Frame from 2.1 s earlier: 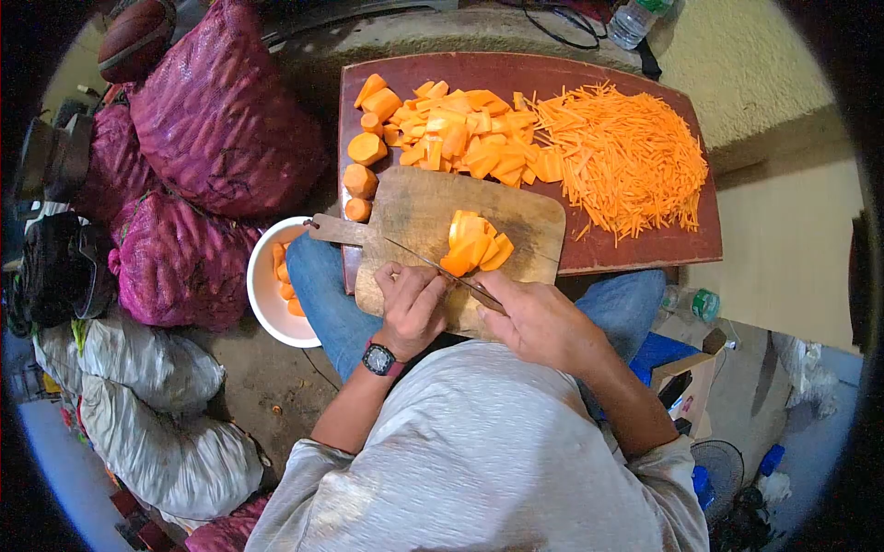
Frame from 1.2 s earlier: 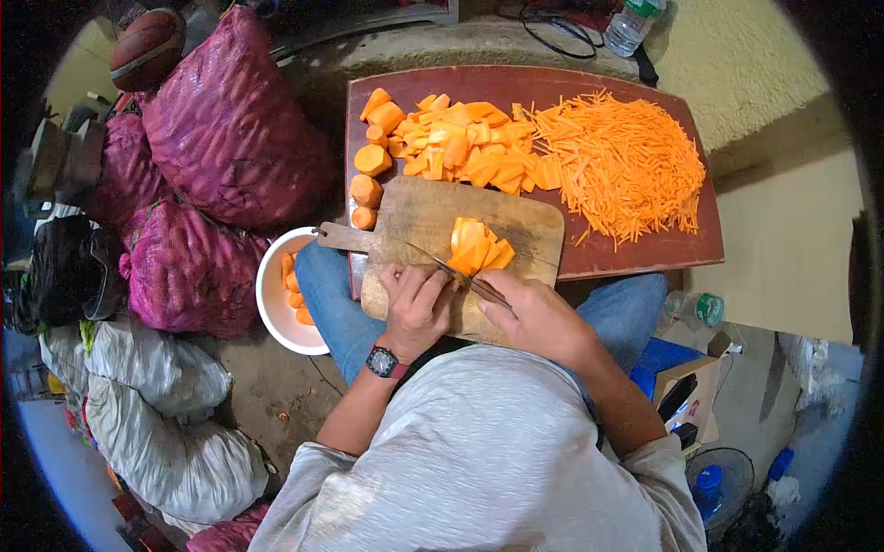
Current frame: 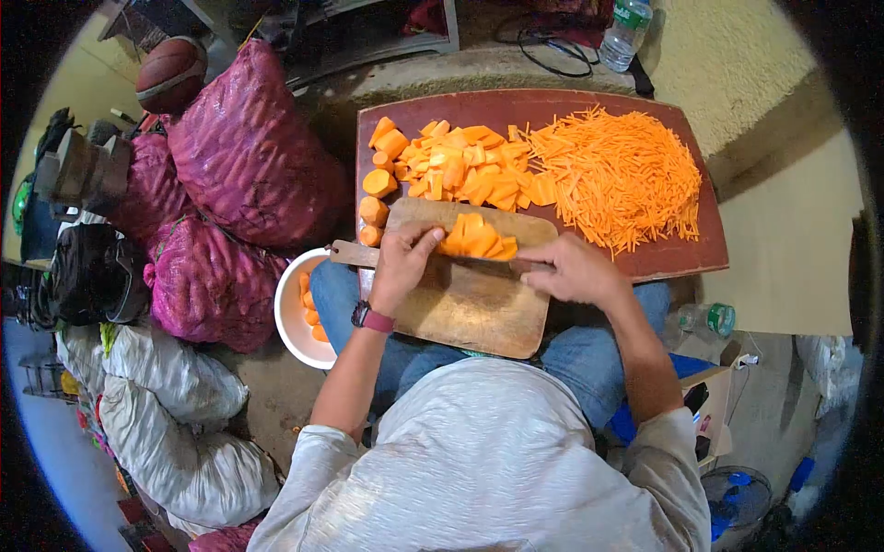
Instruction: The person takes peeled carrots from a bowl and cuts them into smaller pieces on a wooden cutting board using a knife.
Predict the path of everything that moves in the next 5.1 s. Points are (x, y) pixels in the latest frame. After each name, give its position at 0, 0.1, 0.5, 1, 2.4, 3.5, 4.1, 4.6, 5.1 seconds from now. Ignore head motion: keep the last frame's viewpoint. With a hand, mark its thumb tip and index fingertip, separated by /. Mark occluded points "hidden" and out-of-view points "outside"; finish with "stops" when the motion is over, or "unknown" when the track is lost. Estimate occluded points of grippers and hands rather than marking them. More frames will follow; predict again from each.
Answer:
knife with dark patterned blade: (495, 259) (497, 232) (518, 221) (511, 291) (516, 241) (582, 188) (615, 185) (606, 190) (593, 195)
bunch of broad carrot slices: (477, 239) (477, 214) (490, 184) (490, 184) hidden hidden hidden hidden hidden
left hand: (439, 234)/(438, 229) (431, 215)/(433, 212) (445, 218)/(437, 203) (450, 219)/(446, 200) (450, 190)/(458, 169) (502, 209)/(514, 191) (537, 196)/(546, 166) (520, 192)/(526, 164) (524, 176)/(522, 151)
right hand: (529, 280)/(517, 261) (528, 256)/(516, 236) (536, 250)/(528, 229) (533, 324)/(525, 293) (540, 268)/(538, 247) (601, 202)/(595, 190) (628, 198)/(622, 204) (616, 201)/(610, 204) (603, 206)/(595, 205)

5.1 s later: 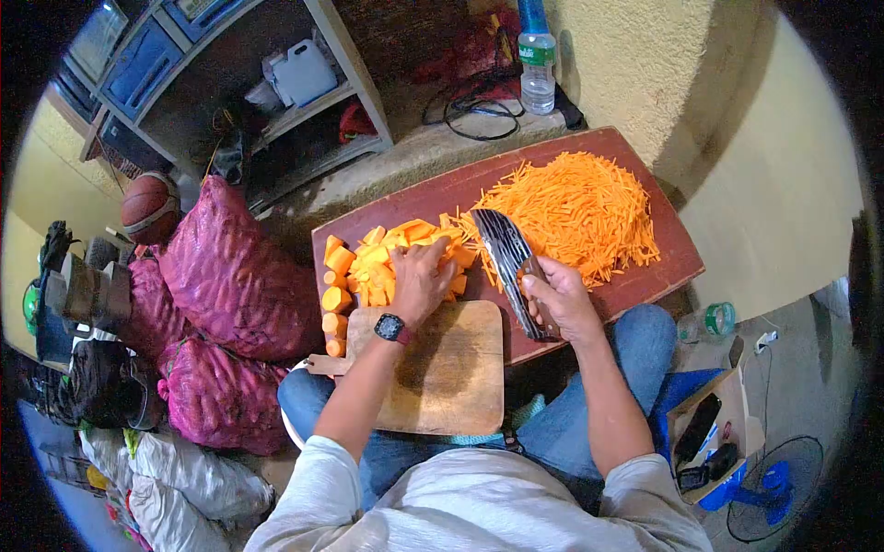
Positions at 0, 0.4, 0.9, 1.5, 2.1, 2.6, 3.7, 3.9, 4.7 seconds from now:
knife with dark patterned blade: (512, 268) (516, 267) (515, 268) (510, 274) (479, 294) (438, 375) (422, 373) (415, 371) (414, 373)
small stack of carrot slices: hidden hidden hidden (445, 259) (420, 362) (416, 364) stops
left hand: (454, 265)/(446, 241) (477, 273)/(471, 250) (470, 266)/(471, 239) (450, 273)/(449, 237) (421, 380)/(417, 359) (423, 389)/(415, 366) (417, 390)/(418, 367) stops
right hand: (524, 276)/(518, 276) (525, 275)/(519, 272) (523, 278)/(516, 274) (517, 284)/(509, 276) (500, 309)/(492, 301) (464, 409)/(451, 373) (447, 404)/(438, 374) (438, 404)/(429, 374) (439, 408)/(430, 378)

